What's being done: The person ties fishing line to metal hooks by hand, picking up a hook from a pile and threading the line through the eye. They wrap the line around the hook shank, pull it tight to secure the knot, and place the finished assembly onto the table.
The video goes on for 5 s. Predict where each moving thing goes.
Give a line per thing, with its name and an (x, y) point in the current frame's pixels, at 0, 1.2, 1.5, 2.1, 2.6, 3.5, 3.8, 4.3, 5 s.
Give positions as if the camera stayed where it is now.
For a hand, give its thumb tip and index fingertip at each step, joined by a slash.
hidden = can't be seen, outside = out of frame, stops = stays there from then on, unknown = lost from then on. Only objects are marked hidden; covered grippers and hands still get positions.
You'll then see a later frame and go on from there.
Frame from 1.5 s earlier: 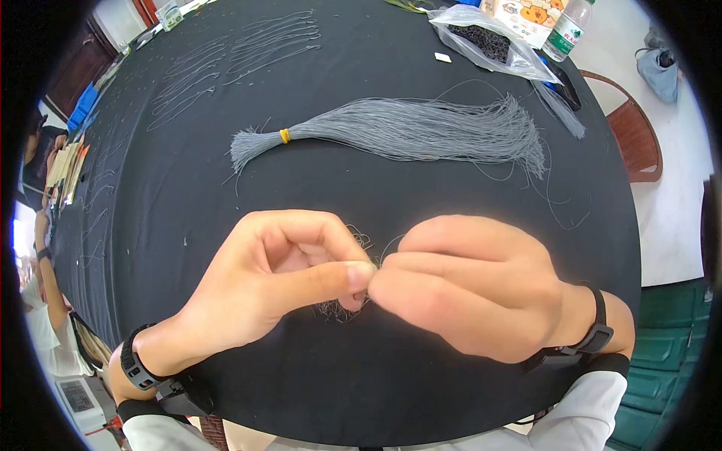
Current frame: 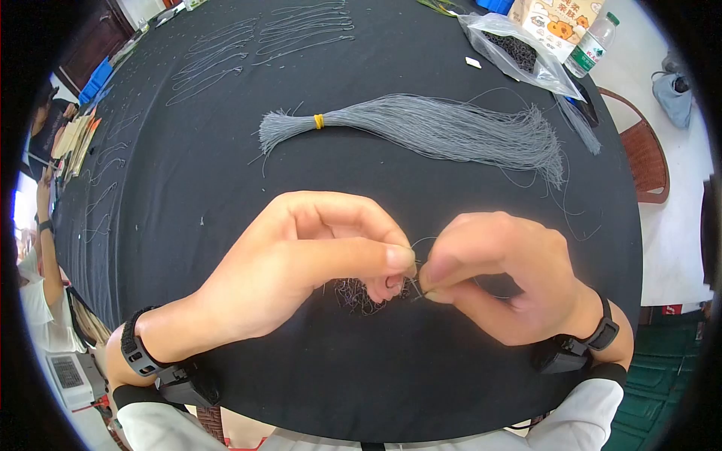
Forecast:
gray fishing line with hook: (417, 271) (413, 248) (425, 255) (459, 244) (453, 258) (457, 280) (445, 286) (454, 278) (489, 182)
left hand: (388, 258)/(401, 262) (393, 232)/(395, 236) (401, 262)/(400, 257) (390, 255)/(386, 251) (403, 265)/(401, 262) (394, 259)/(408, 243) (391, 261)/(407, 250) (389, 260)/(413, 241) (378, 205)/(381, 207)
right hand: (429, 290)/(426, 268) (428, 276)/(428, 256) (440, 265)/(429, 247) (506, 242)/(497, 247) (489, 246)/(456, 199) (465, 259)/(455, 266) (462, 267)/(452, 274) (468, 255)/(453, 252) (626, 196)/(614, 183)

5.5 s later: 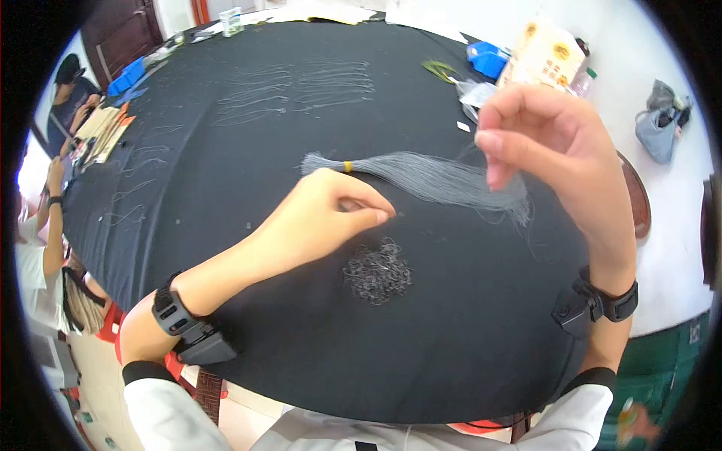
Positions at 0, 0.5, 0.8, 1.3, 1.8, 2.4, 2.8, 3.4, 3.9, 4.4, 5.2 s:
gray fishing line with hook: (440, 180) (317, 97) (226, 54) (191, 90) (179, 108) stops
gray fishing line strand: hidden hidden hidden hidden hidden hidden hidden (430, 224) (408, 232) (437, 246) (422, 209)
small metal fishing hook: hidden hidden hidden hidden hidden hidden hidden hidden (393, 244) (378, 219) (393, 234)
left hand: (383, 218)/(385, 211) (337, 139)/(356, 126) (203, 42)/(218, 41) (169, 66)/(175, 68) (152, 97)/(147, 109) (323, 159)/(333, 136) (340, 173)/(343, 161) (355, 184)/(360, 164) (384, 244)/(385, 233) (370, 220)/(370, 212) (378, 239)/(388, 220)
right hand: (485, 142)/(485, 137) (319, 95)/(319, 102) (269, 35)/(274, 36) (374, 99)/(372, 96) (414, 129)/(409, 120) (384, 176)/(387, 170) (386, 176)/(387, 172) (469, 241)/(476, 234) (429, 233)/(436, 225) (449, 256)/(458, 235) (408, 241)/(402, 237)

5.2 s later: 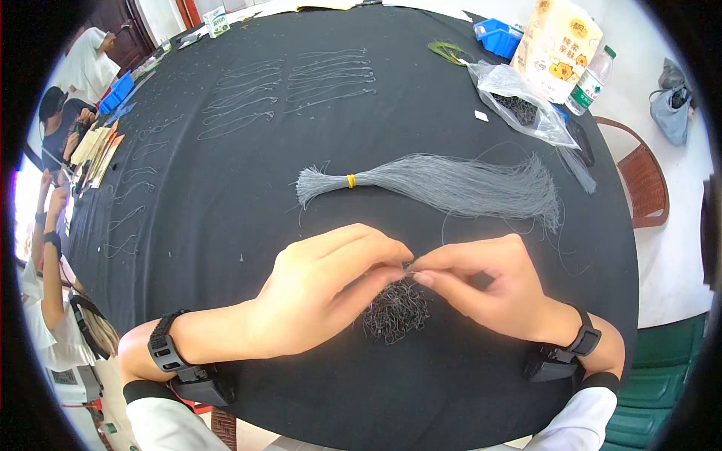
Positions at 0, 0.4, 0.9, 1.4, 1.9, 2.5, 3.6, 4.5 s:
gray fishing line strand: (442, 235) (445, 236) (434, 250) (424, 244) stops
small metal fishing hook: (407, 271) (413, 275) (413, 270) (414, 281) (413, 276) (412, 286) (412, 287) (411, 281)
left hand: (390, 277)/(401, 255) (395, 282)/(403, 269) (387, 277)/(398, 266) (393, 287)/(405, 274) (395, 287)/(404, 271) (388, 293)/(401, 276) (389, 294)/(402, 277) (391, 287)/(399, 273)
right hand: (426, 277)/(419, 271) (425, 282)/(422, 282) (437, 272)/(435, 224) (421, 289)/(412, 290) (427, 284)/(420, 281) (423, 289)/(413, 289) stops

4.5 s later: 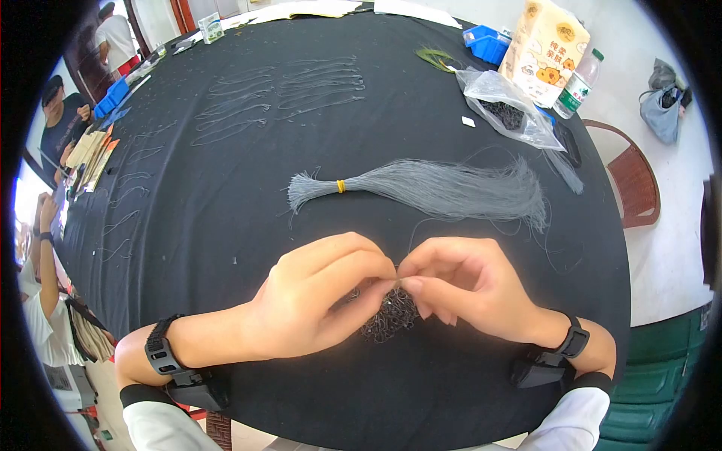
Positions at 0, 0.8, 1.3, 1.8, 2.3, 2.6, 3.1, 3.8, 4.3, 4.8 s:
gray fishing line strand: (411, 239) (401, 153) (398, 185) (394, 231) (398, 249) (396, 233) (408, 262) (395, 253) (388, 251) (405, 263)
small metal fishing hook: (398, 280) (286, 127) (328, 183) (381, 252) (385, 259) (388, 268) (394, 270) (384, 255) (380, 246) (389, 261)
left hand: (379, 286)/(387, 272) (270, 132)/(283, 137) (364, 235)/(384, 240) (366, 250)/(372, 249) (374, 266)/(377, 258) (380, 273)/(382, 267) (380, 274)/(385, 271) (373, 261)/(374, 251) (362, 253)/(367, 243) (358, 269)/(367, 257)
right hand: (409, 284)/(402, 289) (557, 220)/(556, 224) (405, 272)/(410, 261) (419, 260)/(417, 252) (419, 265)/(411, 238) (419, 280)/(409, 259) (414, 270)/(405, 243) (415, 260)/(402, 242) (399, 282)/(393, 276) (406, 296)/(404, 282)

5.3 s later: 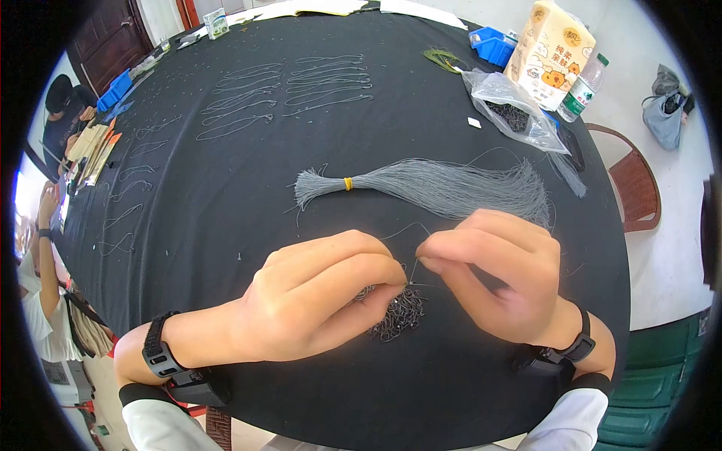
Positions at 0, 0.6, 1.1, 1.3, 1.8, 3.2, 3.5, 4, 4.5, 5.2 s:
gray fishing line strand: (415, 259) (397, 255) (440, 230) (413, 227) (419, 245) (414, 231) (414, 228) (393, 250) (408, 228) (398, 224)
small metal fishing hook: (408, 283) (402, 273) (407, 282) (410, 293) (403, 270) (407, 282) (409, 289) (404, 289) (411, 290) (416, 297)
left hand: (383, 288)/(395, 276) (377, 279)/(385, 265) (381, 285)/(393, 275) (384, 295)/(394, 283) (374, 278)/(385, 265) (381, 288)/(393, 276) (385, 294)/(394, 282) (381, 289)/(391, 275) (387, 294)/(397, 282) (386, 298)/(401, 286)
right hand: (432, 261)/(434, 245) (406, 301)/(399, 291) (447, 283)/(440, 258) (427, 267)/(424, 253) (430, 295)/(425, 287) (435, 270)/(432, 256) (438, 258)/(427, 252) (408, 306)/(399, 299) (441, 275)/(436, 261) (430, 270)/(424, 260)

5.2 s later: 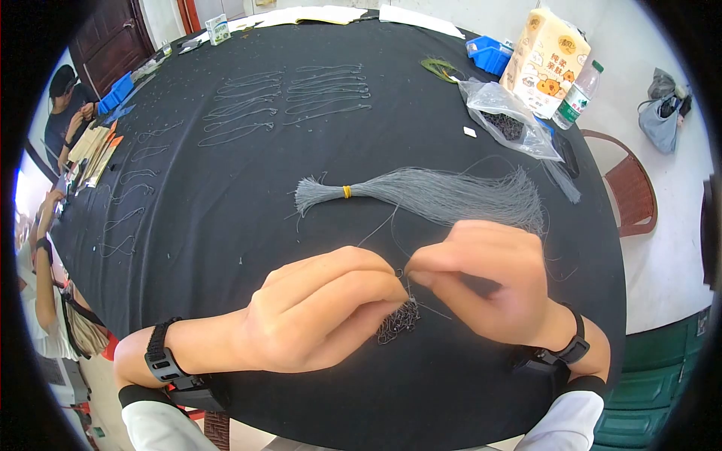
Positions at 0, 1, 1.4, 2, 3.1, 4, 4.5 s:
gray fishing line strand: (394, 230) (401, 243) (412, 231) (411, 238) (402, 290) (408, 297) (422, 299)
right hand: (425, 274)/(419, 264) (409, 295)/(402, 288) (434, 293)/(432, 278) (429, 273)/(421, 260) (406, 299)/(402, 290) (416, 274)/(413, 263) (430, 241)/(414, 223)

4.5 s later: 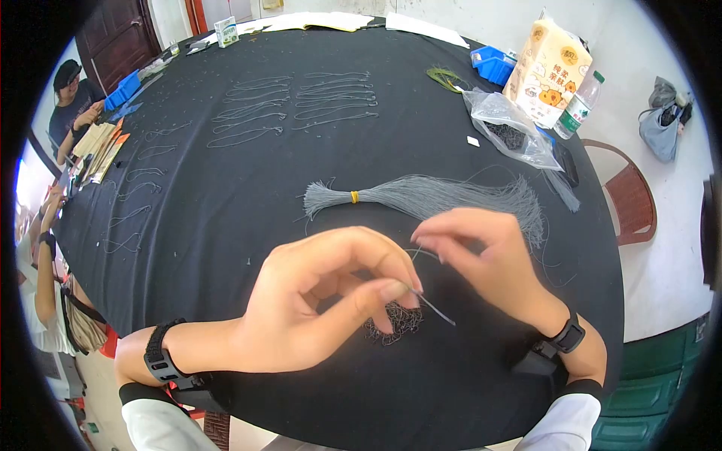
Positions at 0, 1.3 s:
gray fishing line strand: (426, 300) (415, 274)
left hand: (389, 286)/(401, 281) (358, 274)/(406, 238)
right hand: (435, 246)/(419, 229) (433, 282)/(417, 275)

